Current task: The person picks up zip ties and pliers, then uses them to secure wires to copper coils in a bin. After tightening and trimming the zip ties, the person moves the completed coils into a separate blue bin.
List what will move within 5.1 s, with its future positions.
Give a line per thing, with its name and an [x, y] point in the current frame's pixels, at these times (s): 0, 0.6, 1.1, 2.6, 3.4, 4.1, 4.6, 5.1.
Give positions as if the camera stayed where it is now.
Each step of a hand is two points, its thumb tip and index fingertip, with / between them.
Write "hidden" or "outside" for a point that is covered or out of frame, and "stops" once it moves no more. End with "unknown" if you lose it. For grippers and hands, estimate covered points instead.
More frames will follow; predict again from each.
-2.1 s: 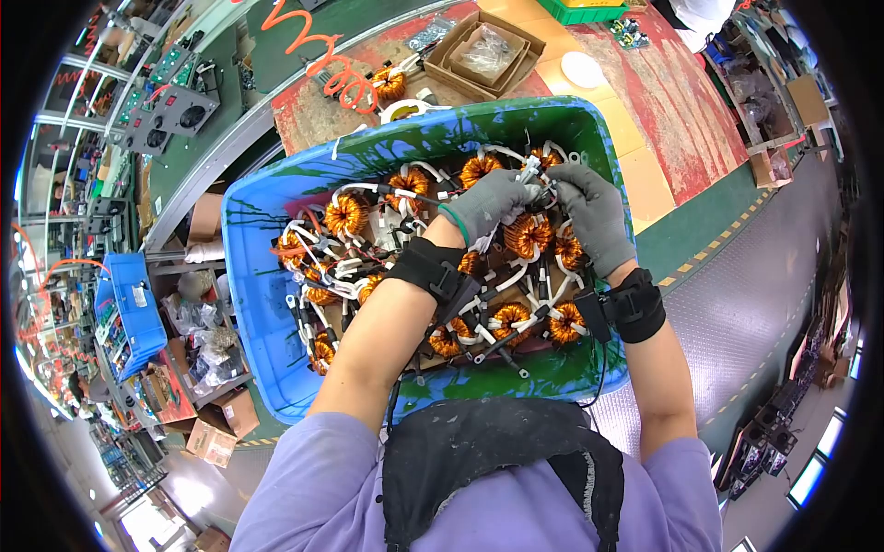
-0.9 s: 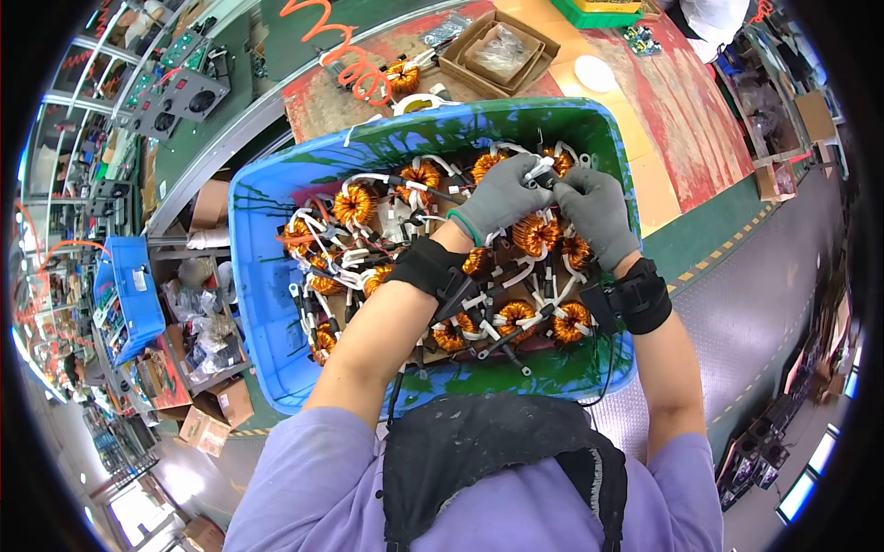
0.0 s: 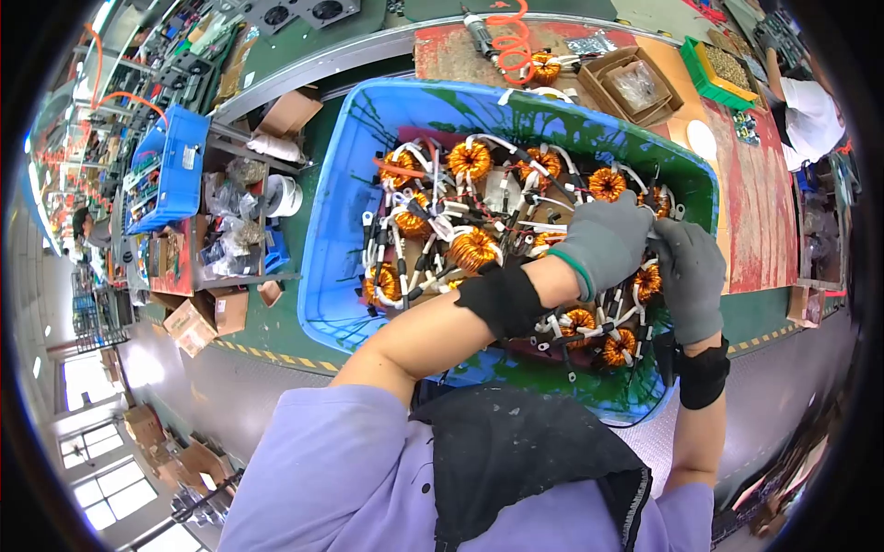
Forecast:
bunch of white zip ties: [644, 207] [415, 162] [397, 162] [451, 203] [448, 213] [443, 209] [437, 204] [434, 209]
copper coil with wire leads: [413, 215] [413, 215] [413, 215] [413, 215] [484, 274] stops
single white zip tie: hidden [522, 198] [428, 207] [682, 188] [538, 224] [500, 254] [489, 249] [483, 248]
left hand: [631, 245]/[635, 227] [415, 172]/[409, 165] [405, 177]/[404, 178] [461, 235]/[464, 229] [461, 232]/[465, 230] [456, 223]/[462, 219] [450, 220]/[461, 217] [450, 226]/[459, 223]
right hand: [657, 241]/[661, 225] [547, 240]/[553, 237] [421, 255]/[426, 246] [656, 213]/[647, 214] [555, 268]/[540, 256] [534, 276]/[528, 271] [512, 263]/[518, 262] [500, 260]/[504, 259]

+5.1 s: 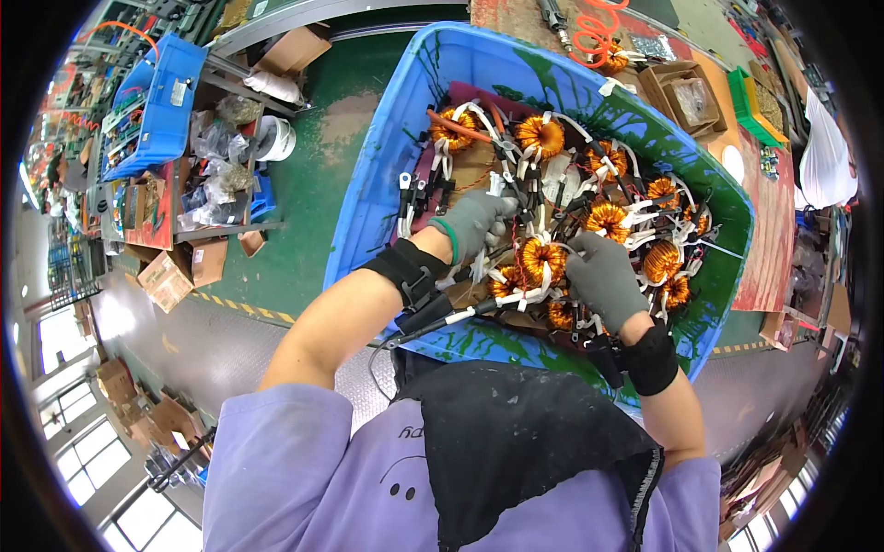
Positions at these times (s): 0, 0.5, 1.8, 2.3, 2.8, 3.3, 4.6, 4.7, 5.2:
bunch of white zip ties: [496, 185] [504, 188] [501, 186] [502, 182] [507, 186] [513, 191] [519, 194] stops
single white zip tie: [552, 240] [545, 238] [537, 234] [534, 228] [539, 210] [543, 223] [540, 212] [540, 211] [531, 210]
left hand: [512, 207]/[520, 204] [527, 214]/[523, 218] [517, 199]/[527, 212] [512, 194]/[527, 207] [521, 207]/[531, 209] [521, 218]/[535, 222] [531, 216]/[538, 226] [532, 215]/[538, 227] [539, 215]/[530, 226]
right hand: [572, 257]/[570, 254] [562, 264]/[570, 271] [560, 260]/[553, 267] [550, 248]/[549, 251] [568, 218]/[560, 210] [557, 236]/[553, 216] [560, 214]/[555, 208] [558, 208]/[549, 198] [547, 207]/[538, 194]

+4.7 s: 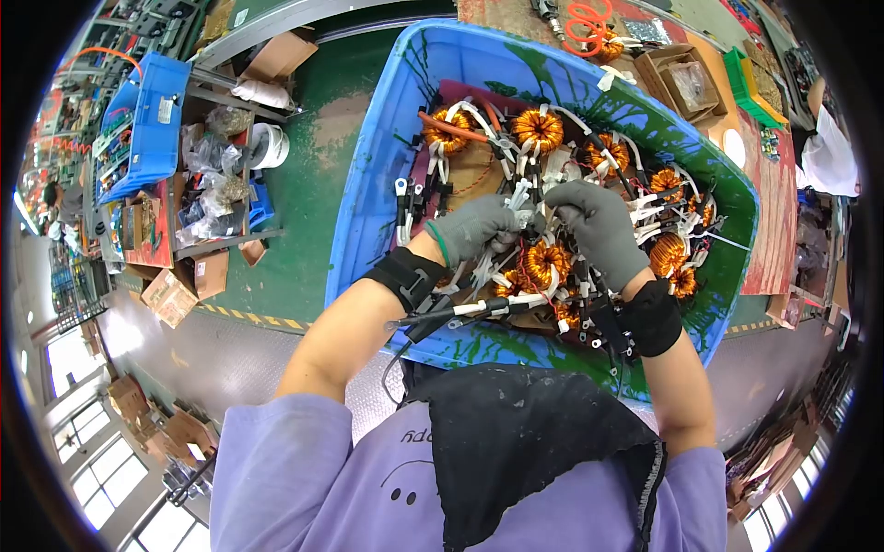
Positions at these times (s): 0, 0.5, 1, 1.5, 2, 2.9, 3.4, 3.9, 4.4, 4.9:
bunch of white zip ties: [519, 197] [521, 195] [529, 190] [413, 133] [597, 265] [674, 273] [664, 219] [648, 200] [625, 159] [618, 161]
copper coil with wire leads: [547, 265] [547, 264] [548, 264] [485, 204] [549, 218] stops
single white zip tie: hidden hidden hidden hidden hidden [707, 316] [720, 307] [714, 308] [676, 264] [653, 252]
left hand: [533, 218]/[540, 229] [540, 218]/[532, 229] [538, 222]/[544, 229] [433, 152]/[451, 162] [586, 271]/[581, 254] [659, 268]/[663, 259] [649, 233]/[638, 228] [662, 223]/[671, 187] [646, 194]/[644, 187] [636, 171]/[643, 185]
right hand: [560, 209]/[551, 199] [548, 209]/[539, 196] [554, 189]/[547, 183] [635, 240]/[649, 209] [609, 288]/[621, 257] [712, 348]/[711, 346] [723, 346]/[724, 334] [707, 328]/[703, 311] [680, 314]/[668, 296] [670, 287]/[658, 274]

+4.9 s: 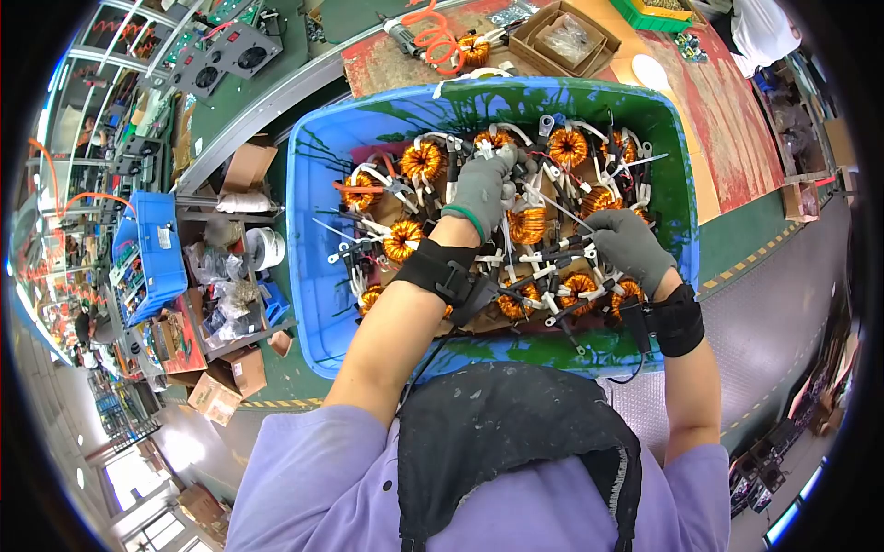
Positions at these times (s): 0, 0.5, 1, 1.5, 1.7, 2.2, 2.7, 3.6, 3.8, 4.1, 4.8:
bunch of white zip ties: [486, 150] [509, 155] [493, 153] [537, 166] [539, 165] [552, 174] [550, 171] [675, 177] [678, 189] [657, 207] [495, 181]
copper coil with wire leads: [526, 222] [532, 224] [530, 224] [540, 226] [541, 227] [540, 230] [541, 230] [538, 224] [538, 223] [537, 221] [541, 231]
single white zip tie: [566, 213] [578, 220] [573, 214] [571, 206] [569, 192] [571, 182] [576, 191] hidden hidden hidden hidden
single white zip tie: hidden hidden hidden hidden hidden hidden hidden [691, 182] [731, 219] [728, 233] [571, 218]
left hand: [507, 149]/[522, 157] [533, 165]/[540, 164] [512, 161]/[524, 161] [565, 189]/[544, 166] [560, 183]/[555, 172] [561, 194]/[561, 197] [575, 198]/[572, 192] [659, 174]/[655, 159] [663, 195]/[659, 181] [656, 229]/[645, 200] [497, 192]/[489, 175]
right hand: [599, 237]/[586, 231] [614, 246]/[599, 244] [606, 243]/[593, 244] [581, 227]/[576, 219] [584, 205]/[575, 193] [582, 179]/[575, 168] [579, 189]/[578, 185] [702, 188]/[707, 179] [737, 236]/[741, 234] [724, 265]/[721, 265] [577, 239]/[575, 238]

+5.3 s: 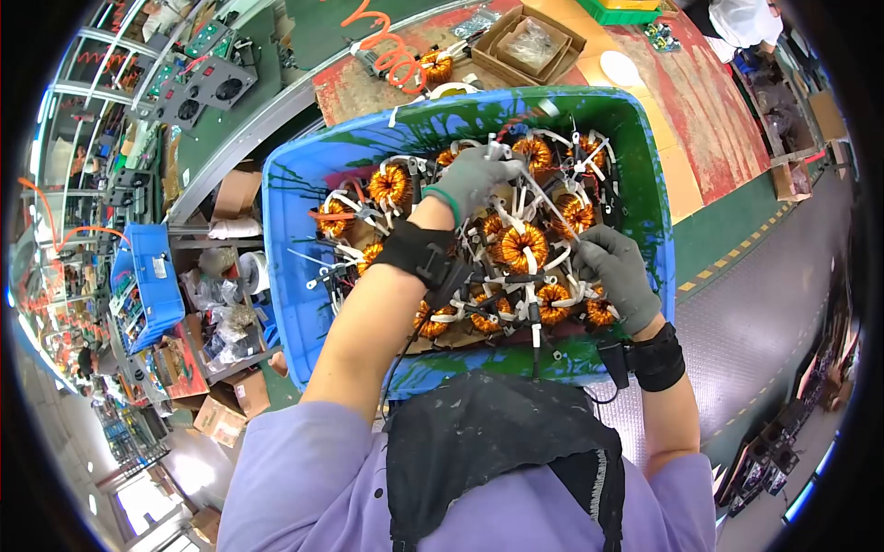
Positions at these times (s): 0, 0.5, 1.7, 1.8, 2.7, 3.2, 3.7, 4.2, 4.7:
bunch of white zip ties: [495, 150] [463, 155] [475, 168] [479, 166] [481, 181] [476, 178] [486, 180] [479, 176] [471, 172]
single white zip tie: [550, 203] [539, 219] [517, 205] [513, 211] [517, 202] [518, 217] [512, 186] [510, 199] [505, 192]
left hand: [522, 164]/[515, 164] [487, 158]/[494, 163] [496, 177]/[487, 174] [502, 173]/[490, 174] [502, 184]/[508, 194] [500, 182]/[510, 187] [507, 189]/[511, 195] [510, 183]/[510, 189] [500, 181]/[502, 190]
right hand: [586, 248]/[576, 245] [571, 244]/[562, 240] [536, 220]/[537, 217] [533, 233]/[534, 235] [541, 204]/[536, 188] [546, 224]/[541, 219] [526, 183]/[514, 171] [519, 197]/[512, 187] [517, 196]/[513, 185]

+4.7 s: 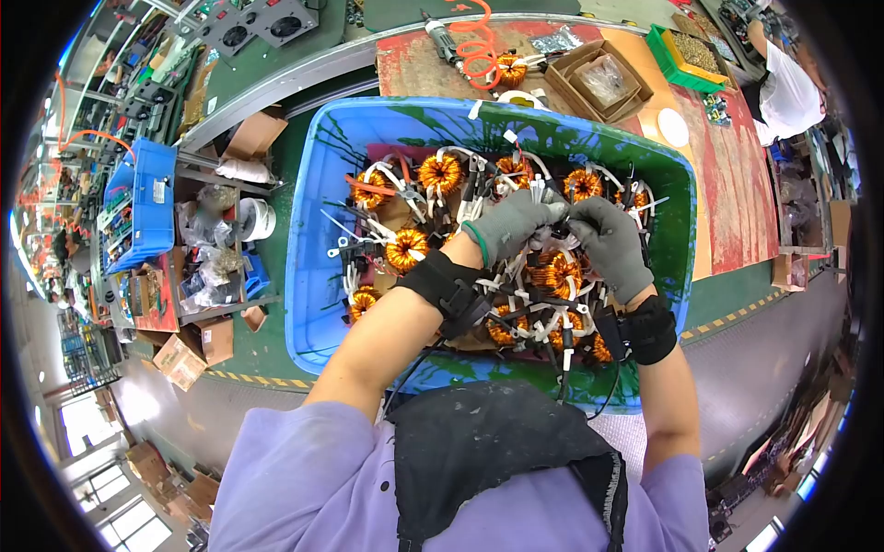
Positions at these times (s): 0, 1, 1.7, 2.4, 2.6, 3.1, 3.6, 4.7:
orange-handled cutting pliers: [370, 186] [370, 186] [481, 178] [580, 244] [573, 235] [642, 257] [648, 241] [598, 245]
bunch of white zip ties: [539, 189] [571, 226] [439, 191] [597, 170] [591, 164] [660, 191] [672, 185] [595, 184]
left hand: [564, 207]/[563, 215] [564, 234]/[560, 214] [494, 234]/[485, 207] [586, 193]/[579, 174] [590, 195]/[579, 182] [652, 209]/[657, 196] [664, 202]/[665, 205] [577, 197]/[576, 187]
right hand: [574, 225]/[573, 214] [609, 207]/[604, 208] [475, 289]/[554, 165] [590, 259]/[605, 234] [583, 253]/[595, 229] [647, 269]/[664, 253] [658, 260]/[662, 243] [616, 263]/[620, 257]

